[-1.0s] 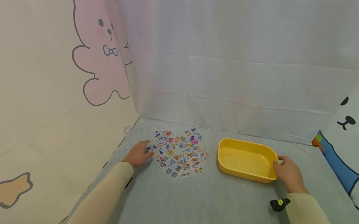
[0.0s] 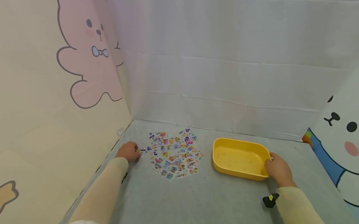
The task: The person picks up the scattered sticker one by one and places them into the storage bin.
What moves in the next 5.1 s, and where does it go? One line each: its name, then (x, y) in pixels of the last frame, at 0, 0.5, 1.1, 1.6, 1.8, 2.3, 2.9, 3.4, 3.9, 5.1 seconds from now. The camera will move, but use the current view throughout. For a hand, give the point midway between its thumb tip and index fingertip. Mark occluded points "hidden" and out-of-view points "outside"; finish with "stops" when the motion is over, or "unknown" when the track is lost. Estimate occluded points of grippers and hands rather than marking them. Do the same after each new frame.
clear sticker sheet with purple and pink cartoons: (150, 152) (151, 152) (151, 151) (151, 151) (151, 151) (151, 149) (151, 145) (156, 139) (169, 139) (218, 151)
left hand: (137, 152) (137, 152) (137, 153) (137, 154) (137, 154) (140, 152) (139, 149) (146, 146) (160, 148) (207, 157)

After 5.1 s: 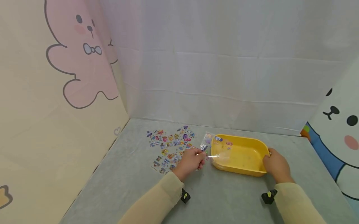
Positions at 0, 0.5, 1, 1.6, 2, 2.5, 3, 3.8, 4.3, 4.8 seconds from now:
clear sticker sheet with purple and pink cartoons: (217, 149) (229, 147) (237, 147) (231, 150) (229, 151) (234, 156) stops
left hand: (205, 155) (220, 153) (229, 151) (225, 158) (221, 157) (215, 151) (203, 150) (180, 156) (173, 154) (169, 154)

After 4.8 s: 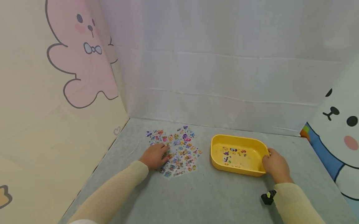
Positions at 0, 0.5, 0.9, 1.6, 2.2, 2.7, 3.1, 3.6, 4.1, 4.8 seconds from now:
clear sticker sheet with blue-gray cartoons: (167, 166) (167, 166) (166, 166) (166, 165) (167, 164) (168, 162) (171, 161) (173, 158) (176, 153) (181, 154)
left hand: (169, 153) (168, 155) (166, 155) (165, 155) (165, 154) (163, 153) (163, 153) (166, 151) (167, 149) (172, 147)

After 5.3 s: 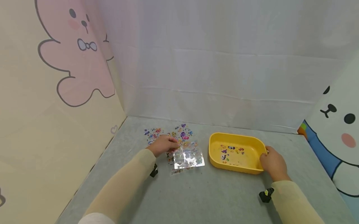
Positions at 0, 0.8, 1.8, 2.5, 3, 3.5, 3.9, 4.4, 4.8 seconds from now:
clear sticker sheet with blue-gray cartoons: (188, 156) (211, 157) (234, 149) (232, 152) (232, 156) stops
left hand: (179, 146) (204, 146) (226, 135) (226, 142) (227, 149) (223, 150) (225, 151) (222, 144) (217, 143)

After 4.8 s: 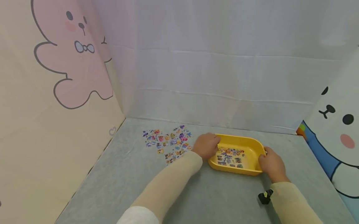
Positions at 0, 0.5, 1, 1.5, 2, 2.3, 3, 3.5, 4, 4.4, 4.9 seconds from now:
clear sticker sheet with orange and yellow cartoons: (174, 157) (174, 157) (174, 157) (174, 157) (174, 157) (174, 157) (174, 157) (180, 165) (180, 165) (178, 163) (176, 163)
left hand: (216, 144) (199, 143) (183, 147) (173, 149) (167, 151) (170, 154) (171, 158) (170, 158) (169, 157) stops

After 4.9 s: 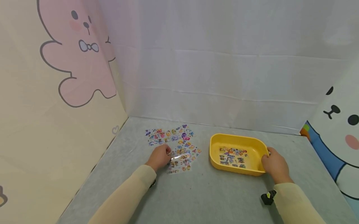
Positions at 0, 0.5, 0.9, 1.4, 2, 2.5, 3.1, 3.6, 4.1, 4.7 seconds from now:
clear sticker sheet with orange and yellow cartoons: (179, 161) (179, 161) (179, 160) (179, 157) (183, 158) (189, 156) (196, 154) (211, 157) (226, 154) (232, 150)
left hand: (169, 155) (168, 157) (167, 157) (169, 155) (173, 150) (178, 147) (189, 143) (204, 144) (218, 143) (222, 138)

